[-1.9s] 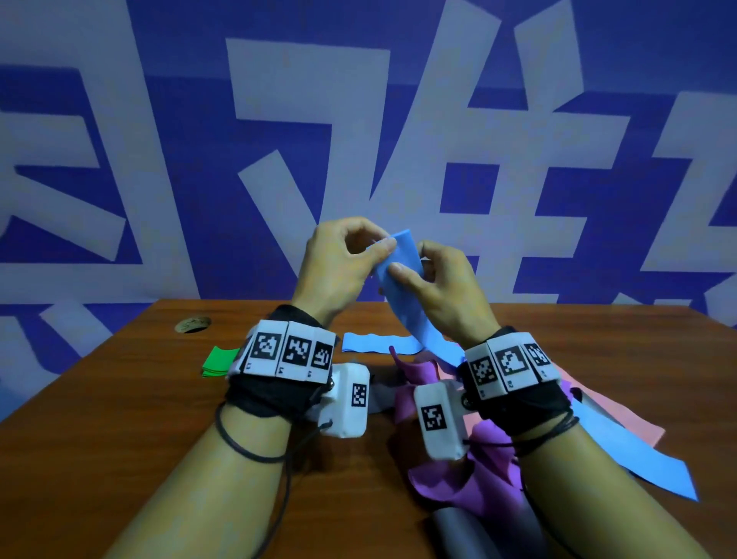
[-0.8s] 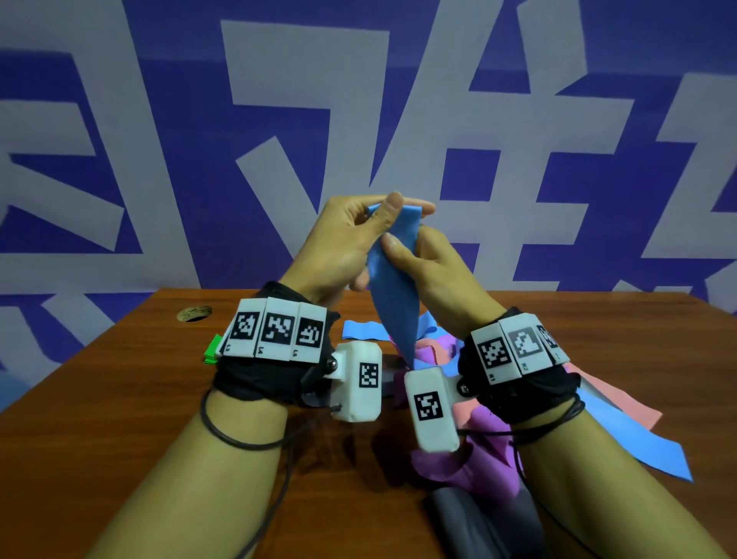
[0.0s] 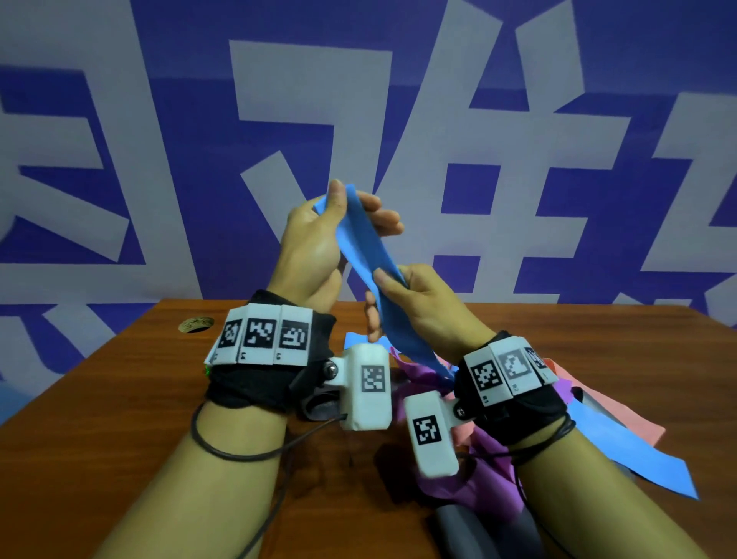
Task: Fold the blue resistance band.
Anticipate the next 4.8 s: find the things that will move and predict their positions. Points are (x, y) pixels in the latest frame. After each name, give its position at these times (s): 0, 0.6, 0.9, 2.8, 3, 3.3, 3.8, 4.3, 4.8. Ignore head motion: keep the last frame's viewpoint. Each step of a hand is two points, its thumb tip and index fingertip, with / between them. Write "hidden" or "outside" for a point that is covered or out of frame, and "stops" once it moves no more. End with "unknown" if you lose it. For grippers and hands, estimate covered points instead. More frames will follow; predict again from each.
blue resistance band: (394, 311) (366, 286) (350, 284) hidden (350, 385) (352, 385) (333, 314) (340, 322) (374, 321)
blue resistance band: (363, 342) (363, 342) (363, 342) hidden (358, 342) (422, 333) (399, 323) (396, 338) (401, 320)
left hand: (338, 181)/(377, 211) (266, 182)/(303, 202) (229, 185)/(265, 199) unknown
right hand: (375, 270)/(372, 308) (369, 290)/(384, 328) (379, 298)/(391, 337) unknown

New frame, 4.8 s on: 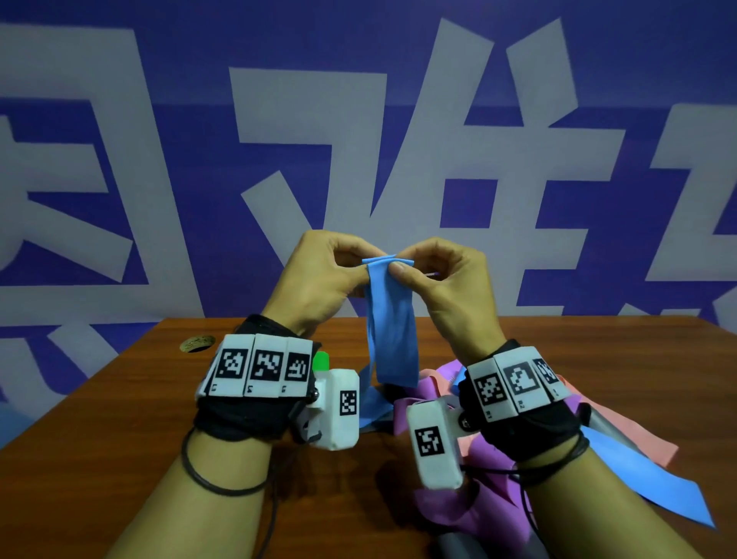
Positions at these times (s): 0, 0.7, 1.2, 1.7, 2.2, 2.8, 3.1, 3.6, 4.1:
blue resistance band: (372, 340) (374, 351) (370, 349) (363, 344) (366, 325) (332, 376) (345, 326) (357, 355) (363, 330)
blue resistance band: (396, 340) (396, 339) (393, 338) (388, 339) (386, 326) (347, 369) (354, 328) (360, 357) (364, 331)
left hand: (385, 265)/(391, 261) (383, 256)/(388, 252) (382, 255)/(389, 253) (394, 252)/(410, 255) (386, 202)/(385, 227) (361, 164)/(357, 192) (361, 164)/(358, 201) (397, 134)/(392, 193) (379, 162)/(404, 210)
right hand: (393, 263)/(397, 262) (396, 257)/(398, 260) (401, 261)/(403, 262) (402, 259)/(403, 260) (391, 208)/(404, 213) (374, 173)/(386, 185) (376, 167)/(387, 179) (372, 162)/(381, 174) (349, 239)/(339, 227)

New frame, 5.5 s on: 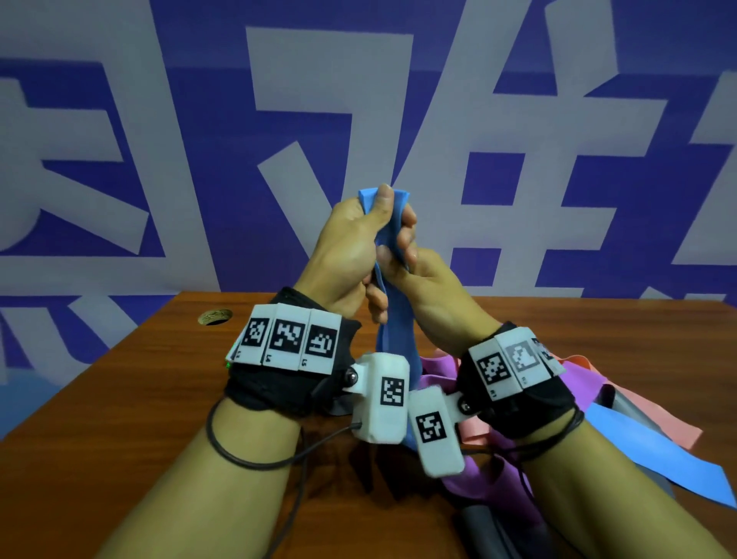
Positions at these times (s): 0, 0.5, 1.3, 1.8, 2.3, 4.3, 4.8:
blue resistance band: (396, 317) (397, 313) (372, 271) (364, 265) (352, 267) (309, 259) (361, 315)
blue resistance band: (397, 317) (398, 313) (372, 271) (364, 265) (352, 267) (309, 259) (361, 315)
left hand: (386, 181)/(409, 220) (363, 170)/(395, 204) (303, 157)/(339, 179) (282, 163)/(319, 177) (260, 167)/(292, 177) unknown
right hand: (378, 249)/(367, 279) (373, 251)/(371, 290) (367, 274)/(376, 309) (372, 275)/(385, 310) (368, 283)/(387, 320) (405, 322)/(416, 341) (461, 352)/(449, 347)

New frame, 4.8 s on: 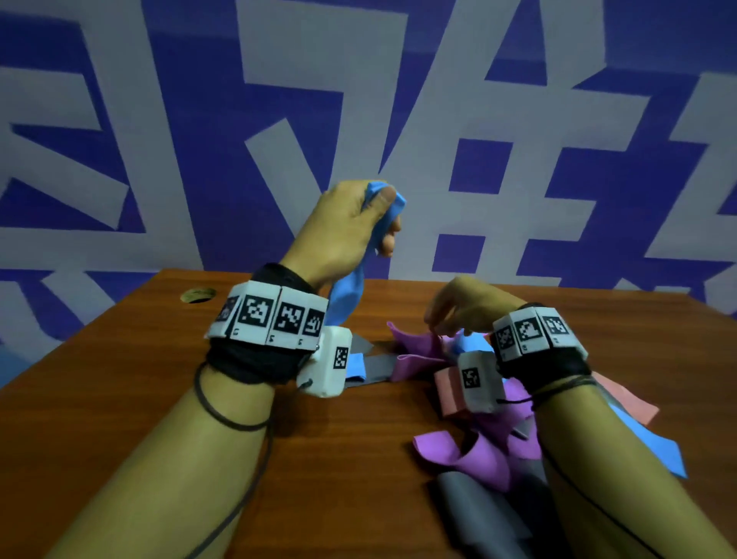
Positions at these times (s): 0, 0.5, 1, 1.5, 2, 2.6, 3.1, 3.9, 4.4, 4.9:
blue resistance band: (347, 293) (366, 316) (338, 302) (332, 288) (352, 288) (370, 298) (366, 291) (369, 301) stops
blue resistance band: (347, 293) (373, 316) (338, 302) (332, 288) (352, 288) (371, 298) (367, 291) (370, 301) stops
blue resistance band: (628, 423) (622, 412) (456, 294) (420, 263) (425, 252) (424, 273) (431, 270) (440, 277) stops
left hand: (389, 183)/(391, 224) (428, 227)/(418, 263) (385, 184)/(388, 227) (362, 171)/(365, 183) (394, 190)/(377, 207) (381, 205)/(385, 203) (379, 200)/(384, 186) (387, 202)/(386, 198) (386, 204)/(385, 200) (386, 205)/(391, 197)
right hand: (443, 334)/(431, 328) (460, 339)/(454, 328) (396, 277)/(405, 250) (388, 221)/(386, 223) (383, 216)/(384, 218) (392, 207)/(398, 208) (400, 202)/(407, 203) (398, 198)/(406, 199) (396, 202)/(400, 204) (402, 198)/(408, 202)

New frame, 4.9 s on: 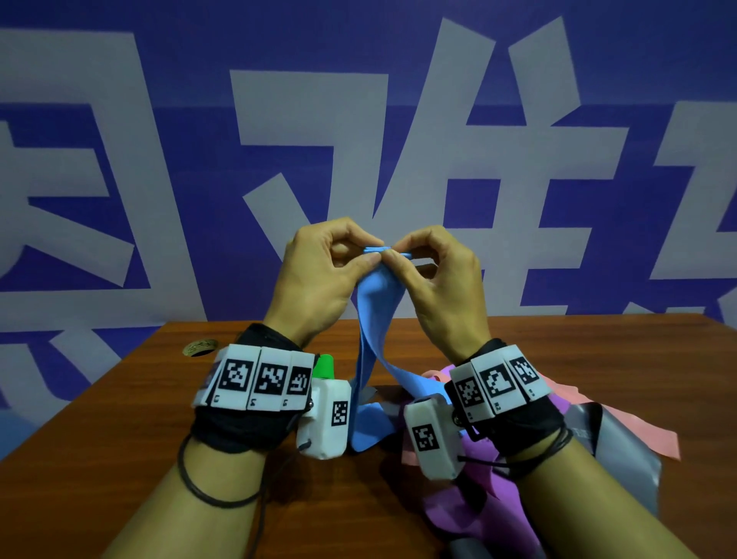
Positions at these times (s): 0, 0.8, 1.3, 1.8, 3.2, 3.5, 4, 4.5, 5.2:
blue resistance band: (363, 352) (366, 360) (371, 333) (342, 344) (348, 316) (369, 329) (383, 342) (387, 347) (375, 359)
blue resistance band: (364, 352) (367, 360) (371, 333) (342, 344) (348, 316) (369, 329) (383, 342) (387, 347) (375, 359)
blue resistance band: (394, 369) (393, 372) (400, 333) (348, 344) (348, 316) (369, 329) (383, 342) (387, 347) (375, 359)
left hand: (375, 254)/(379, 246) (368, 251)/(371, 245) (357, 181)/(356, 178) (338, 111)/(343, 114) (394, 100)/(384, 123) (397, 77)/(394, 111) (382, 129)/(415, 177) (349, 198)/(380, 227) (355, 222)/(380, 253)
right hand: (391, 247)/(397, 249) (398, 248)/(398, 255) (388, 180)/(393, 188) (383, 104)/(387, 123) (399, 96)/(328, 185) (328, 203)/(326, 174) (335, 227)/(329, 253) (351, 255)/(346, 287) (350, 276)/(347, 295)

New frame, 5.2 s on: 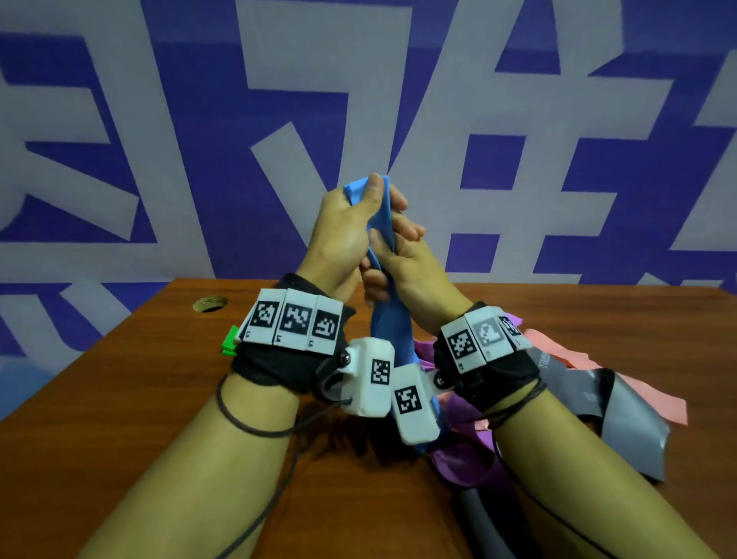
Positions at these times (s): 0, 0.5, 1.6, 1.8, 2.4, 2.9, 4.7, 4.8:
blue resistance band: (391, 317) (393, 304) (361, 261) (358, 252) (349, 248) (343, 247) hidden (322, 253)
blue resistance band: (391, 317) (393, 304) (361, 261) (358, 252) (349, 248) (343, 247) hidden (322, 253)
blue resistance band: (391, 317) (393, 304) (361, 261) (358, 252) (349, 248) (343, 247) hidden (322, 253)
left hand: (376, 172)/(402, 207) (355, 156)/(382, 185) (296, 141)/(330, 160) (289, 142)/(323, 160) (259, 143)/(292, 156) (246, 150)/(278, 159) unknown
right hand: (368, 232)/(364, 252) (362, 232)/(366, 269) (354, 259)/(357, 297) (359, 258)/(371, 295) (366, 267)/(380, 301) (369, 274)/(380, 307) unknown

